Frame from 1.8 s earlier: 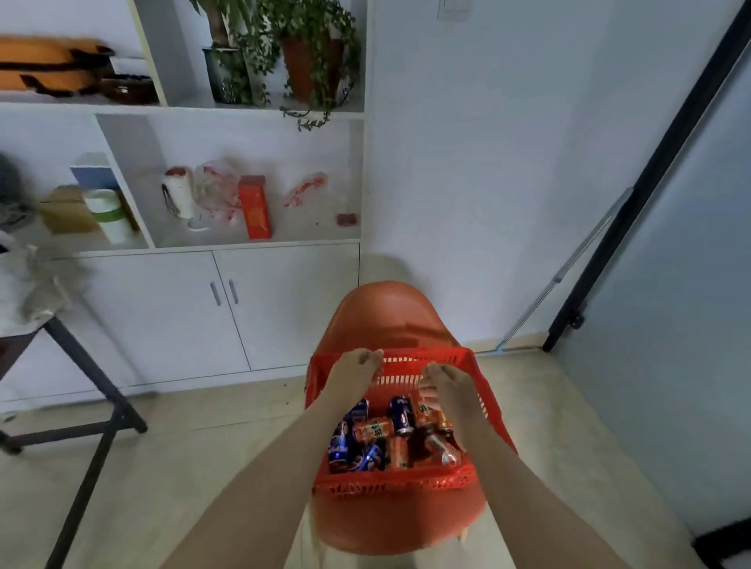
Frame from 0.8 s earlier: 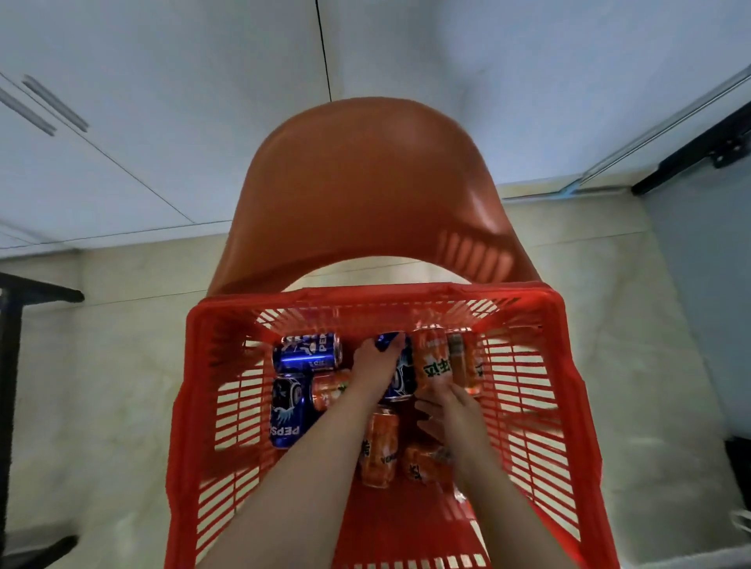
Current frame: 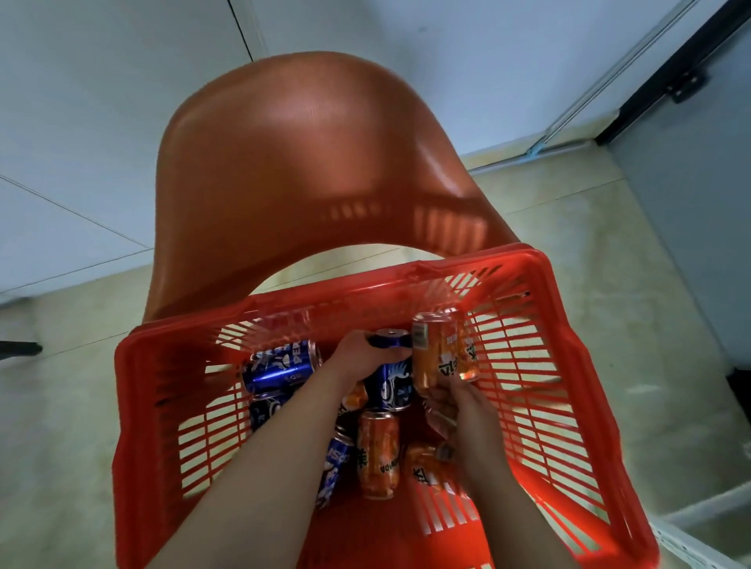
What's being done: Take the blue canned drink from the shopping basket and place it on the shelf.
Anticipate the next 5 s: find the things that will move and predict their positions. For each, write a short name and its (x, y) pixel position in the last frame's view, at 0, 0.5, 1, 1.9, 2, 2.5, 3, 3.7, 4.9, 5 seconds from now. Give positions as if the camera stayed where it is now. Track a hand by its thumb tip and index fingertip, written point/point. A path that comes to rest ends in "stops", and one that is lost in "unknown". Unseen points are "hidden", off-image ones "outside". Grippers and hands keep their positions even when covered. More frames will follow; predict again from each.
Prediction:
blue Pepsi can: (388, 371) (410, 389) hidden hidden hidden hidden hidden hidden hidden hidden
right hand: (454, 377)/(433, 379) (465, 400)/(440, 400) unknown

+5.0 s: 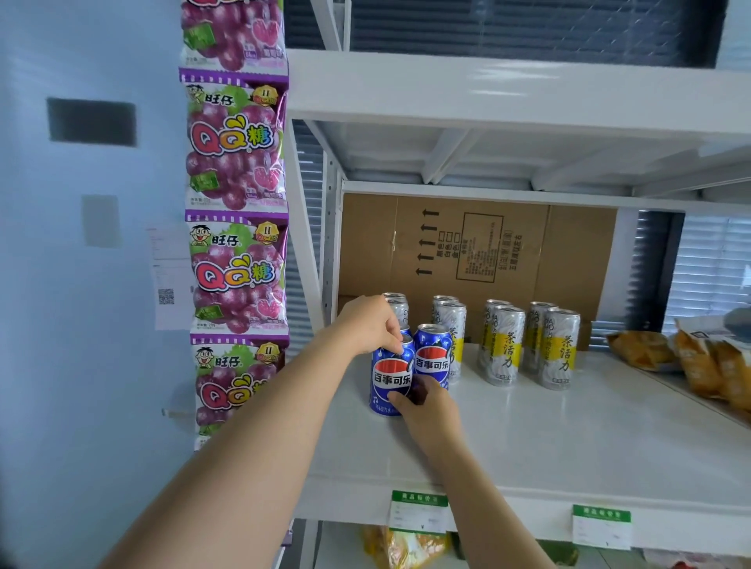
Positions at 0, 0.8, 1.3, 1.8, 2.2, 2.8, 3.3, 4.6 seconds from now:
left hand: (402, 347)/(399, 339) (359, 377)/(362, 370) outside unknown
right hand: (393, 392)/(404, 376) (444, 411)/(435, 410) outside unknown

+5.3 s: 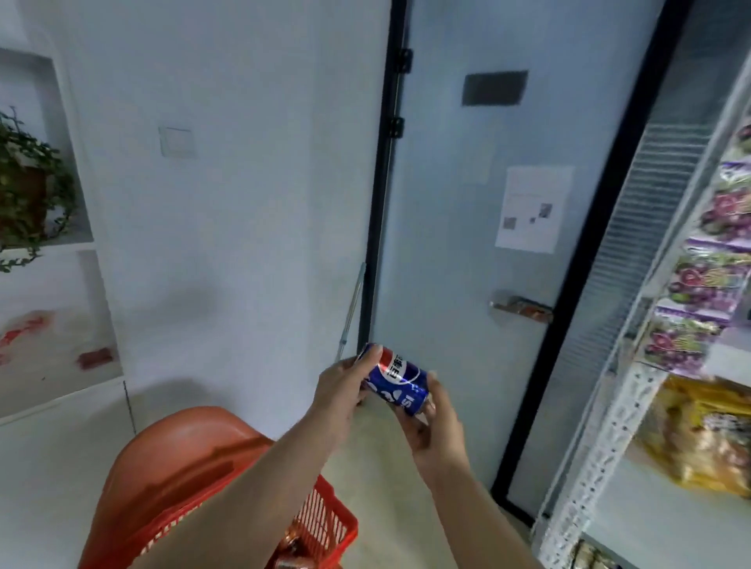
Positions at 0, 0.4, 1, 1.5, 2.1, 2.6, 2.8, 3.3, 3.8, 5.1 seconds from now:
blue Pepsi can: (395, 379) (665, 369) outside outside outside outside outside outside stops
left hand: (386, 347)/(380, 363) (673, 326)/(652, 337) outside outside outside outside outside outside outside (526, 404)/(527, 402)
right hand: (422, 379)/(410, 388) (734, 385)/(677, 380) outside outside outside outside outside outside outside (570, 414)/(553, 413)

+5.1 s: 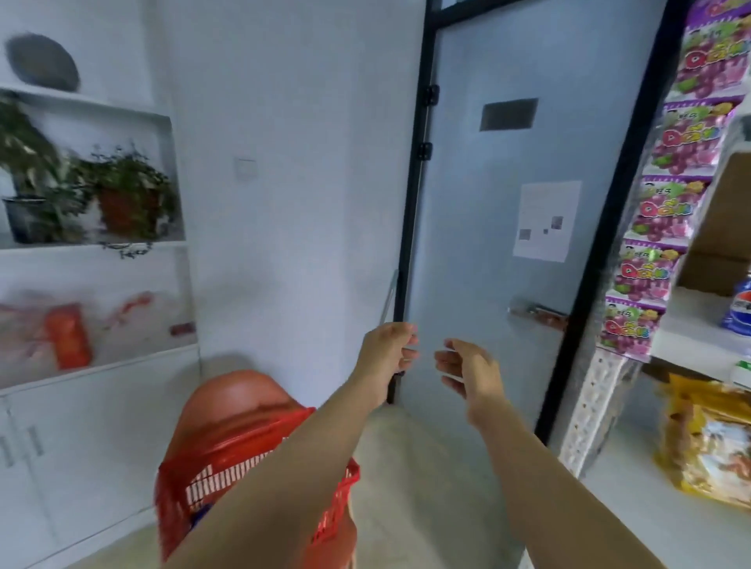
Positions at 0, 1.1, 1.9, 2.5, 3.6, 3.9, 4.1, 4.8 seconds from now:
blue Pepsi can: hidden (204, 476) (200, 528) (209, 520) (332, 343) (394, 341) (470, 344) (743, 311)
left hand: (412, 330)/(418, 333) (200, 443)/(205, 449) (198, 506)/(193, 526) (197, 511)/(208, 515) (344, 325)/(343, 333) (413, 319)/(412, 325) (493, 317)/(489, 325) outside
right hand: (453, 346)/(443, 346) (240, 437)/(235, 446) (210, 525)/(202, 546) (205, 524)/(209, 543) (339, 353)/(335, 366) (401, 352)/(395, 364) (476, 355)/(468, 367) (749, 319)/(729, 331)

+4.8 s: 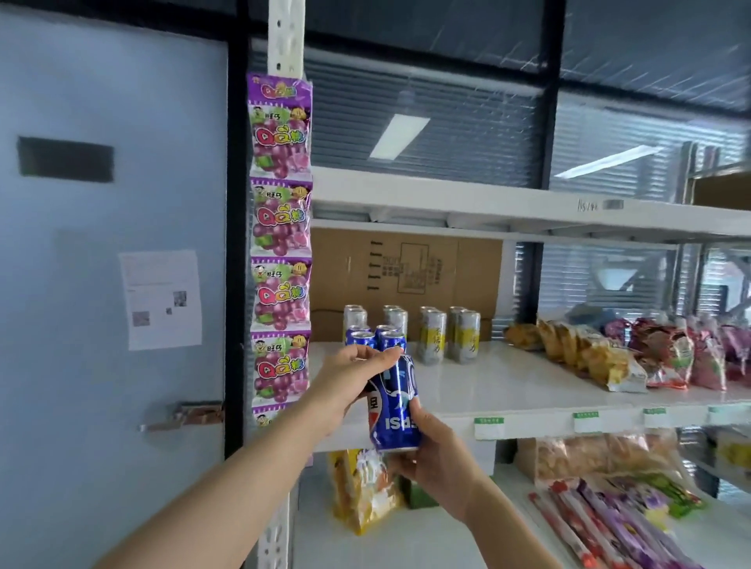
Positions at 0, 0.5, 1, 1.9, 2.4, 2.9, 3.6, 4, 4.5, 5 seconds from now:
blue Pepsi can: (392, 402) (425, 365) (415, 370) (370, 370) stops
left hand: (402, 354)/(387, 362) (405, 346)/(402, 359) (398, 348)/(395, 346) (376, 350)/(371, 348) (370, 349)/(372, 341) (369, 349)/(373, 338) (368, 344)/(370, 336) (364, 331)/(357, 320) (355, 387)/(357, 382) outside
right hand: (397, 407)/(382, 415) (432, 363)/(430, 364) (403, 359)/(407, 349) (362, 380)/(373, 366) (362, 377)/(376, 363) (366, 371)/(383, 359) (367, 374)/(382, 362) (406, 356)/(397, 367) (413, 406)/(403, 415) outside

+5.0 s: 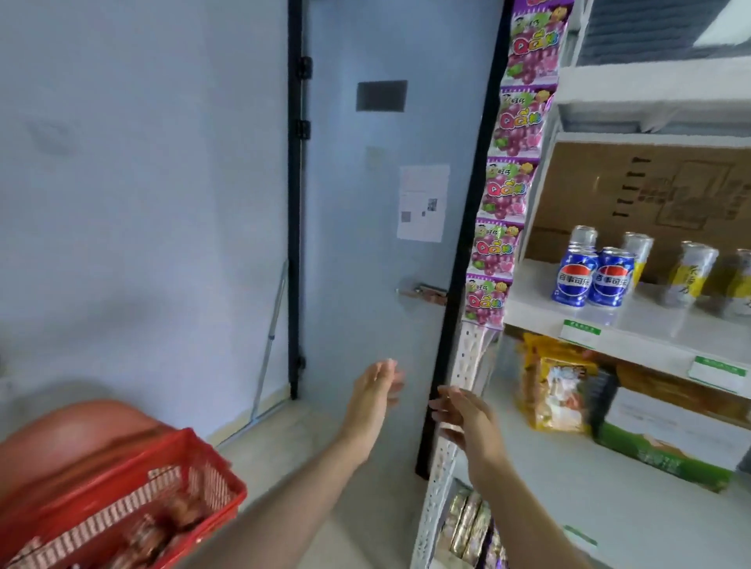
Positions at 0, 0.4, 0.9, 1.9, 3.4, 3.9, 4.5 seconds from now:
blue Pepsi can: hidden outside outside outside (12, 490) (31, 400) (318, 317)
left hand: (390, 364)/(403, 370) (144, 397)/(166, 405) outside outside outside outside/(9, 413) (304, 322)/(308, 331)
right hand: (448, 393)/(436, 396) (222, 416)/(213, 423) (34, 466)/(22, 478) (68, 541)/(59, 558) (29, 465)/(48, 474) (66, 369)/(84, 383) (337, 285)/(333, 290)

